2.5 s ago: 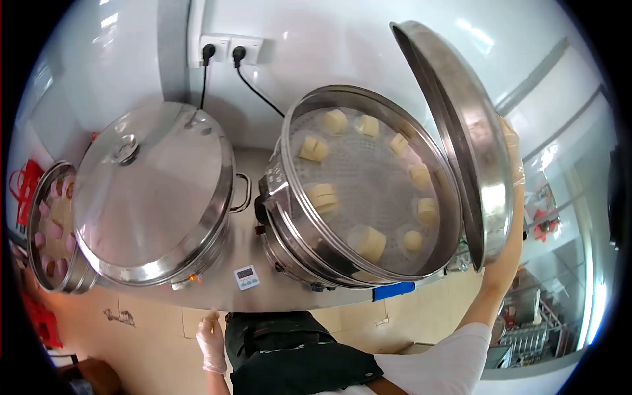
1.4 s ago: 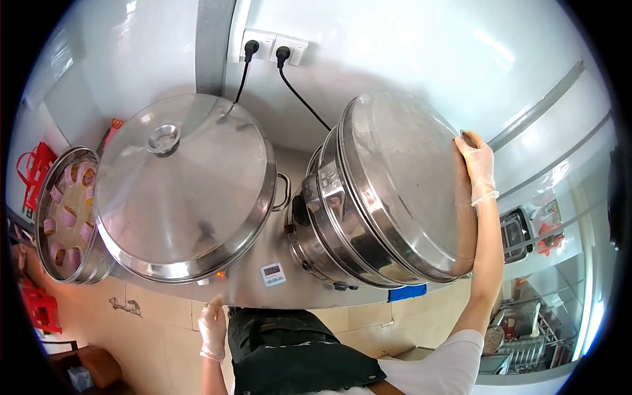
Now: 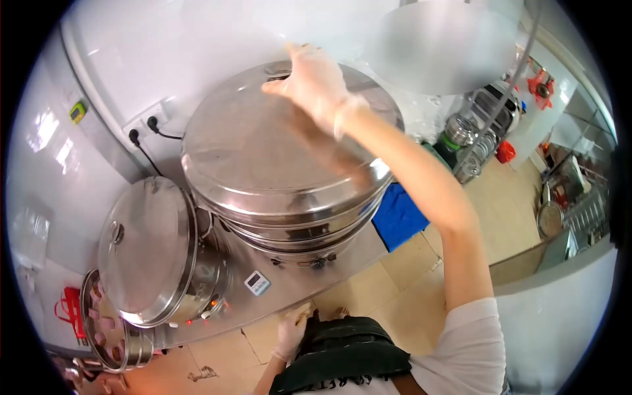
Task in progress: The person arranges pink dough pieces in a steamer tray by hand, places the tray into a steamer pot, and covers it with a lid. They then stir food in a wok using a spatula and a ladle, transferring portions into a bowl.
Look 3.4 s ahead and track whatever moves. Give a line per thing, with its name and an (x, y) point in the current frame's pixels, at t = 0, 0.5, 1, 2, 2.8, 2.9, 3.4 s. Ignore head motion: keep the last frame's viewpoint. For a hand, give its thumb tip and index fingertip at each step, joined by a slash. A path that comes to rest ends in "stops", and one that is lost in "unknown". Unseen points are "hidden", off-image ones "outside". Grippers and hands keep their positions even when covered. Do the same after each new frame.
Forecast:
large steel steamer lid: (288, 143) (290, 122) (425, 309) outside outside outside hidden
left hand: (305, 316)/(307, 307) (267, 315)/(268, 310) unknown
right hand: (264, 94)/(272, 78) (289, 37)/(301, 38) unknown

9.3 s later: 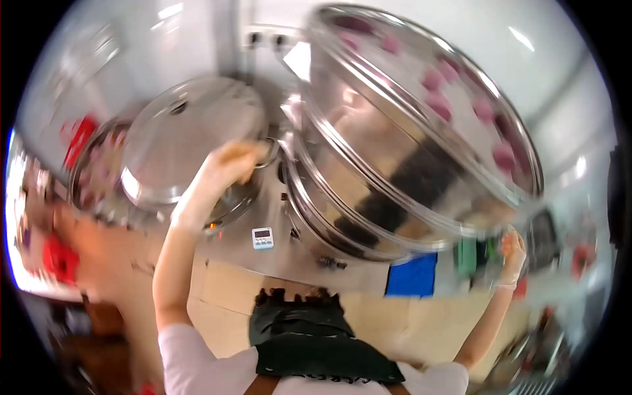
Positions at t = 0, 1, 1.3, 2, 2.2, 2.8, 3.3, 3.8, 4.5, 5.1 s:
large steel steamer lid: hidden outside outside outside (533, 359) (448, 75) (438, 70) (434, 71) stops
steel steamer tray with yellow dough pieces: (360, 212) (360, 212) (360, 212) (360, 212) (360, 212) (360, 212) (360, 212) (360, 212) (360, 212) (340, 207)
left hand: (255, 159)/(260, 155) (285, 375)/(280, 371) outside/(277, 390) unknown
right hand: (514, 233)/(511, 229) outside outside unknown

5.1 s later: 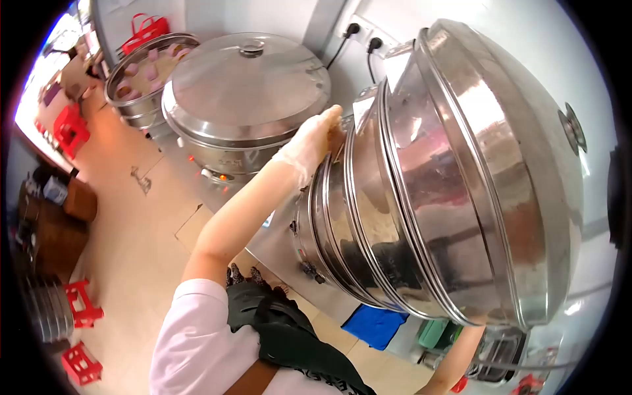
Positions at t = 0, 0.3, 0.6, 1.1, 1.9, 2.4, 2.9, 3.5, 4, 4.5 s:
steel steamer tray with yellow dough pieces: (351, 227) (352, 242) (365, 238) (358, 214) (358, 214) (358, 214) hidden hidden hidden hidden
left hand: (340, 112)/(340, 130) (349, 120)/(354, 124) (350, 118)/(351, 120) (293, 212)/(289, 196) unknown
right hand: (490, 281)/(487, 277) (478, 275)/(477, 271) (462, 264)/(463, 262) (427, 300)/(426, 296) (405, 327)/(401, 319) (386, 334)/(381, 326) (391, 380)/(392, 374) outside outside outside

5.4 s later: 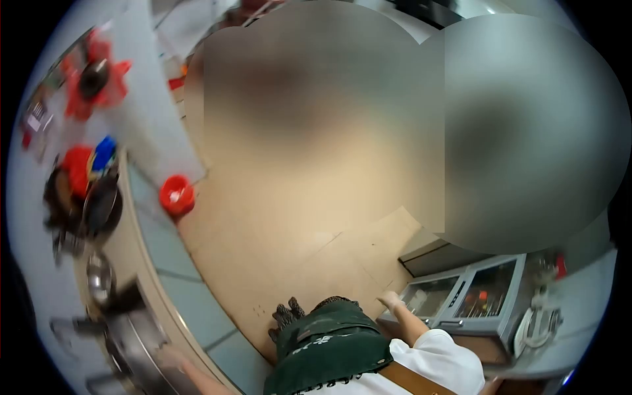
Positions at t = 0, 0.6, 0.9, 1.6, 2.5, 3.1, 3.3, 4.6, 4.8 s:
left hand: (165, 346)/(159, 347) (256, 253)/(255, 252) (283, 218)/(283, 220) (349, 117)/(346, 119) (365, 104)/(365, 106) (376, 83)/(374, 86) (383, 73)/(381, 76) (411, 44)/(412, 46) (410, 45)/(410, 47)
right hand: (376, 300)/(380, 299) (381, 257)/(382, 262) (386, 198)/(385, 202) (411, 171)/(411, 176) (425, 59)/(428, 59) (434, 59)/(434, 61) (439, 54)/(440, 55) (429, 65)/(430, 66) (432, 63)/(432, 63)

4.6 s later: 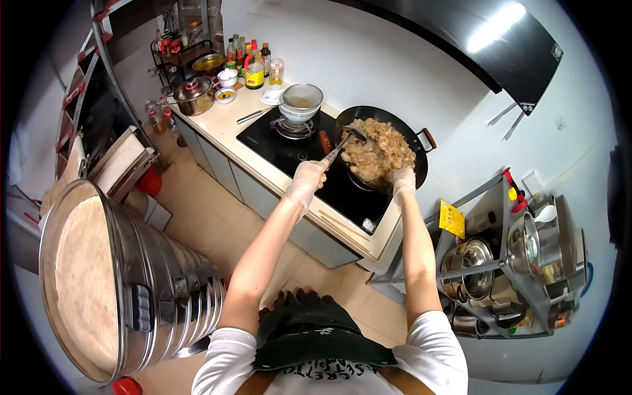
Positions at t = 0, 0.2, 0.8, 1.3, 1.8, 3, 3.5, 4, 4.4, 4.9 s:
wooden-handled spatula: (390, 166) (391, 154) (399, 142) (407, 160) (426, 157) (406, 186) (415, 190) (388, 171) (386, 148) (377, 156)
left hand: (328, 158)/(328, 170) (322, 166)/(323, 176) (330, 172)/(333, 183) (333, 171)/(336, 181) (330, 172)/(334, 183) (317, 169)/(322, 180) (309, 172)/(315, 182) (317, 172)/(320, 182) stops
right hand: (394, 173)/(395, 175) (402, 169)/(403, 171) (412, 165)/(415, 161) (408, 169)/(413, 171) (434, 175)/(433, 179) (426, 201)/(426, 196) (433, 210)/(435, 201) (396, 186)/(399, 188) (397, 163)/(399, 167) (404, 177)/(395, 160)

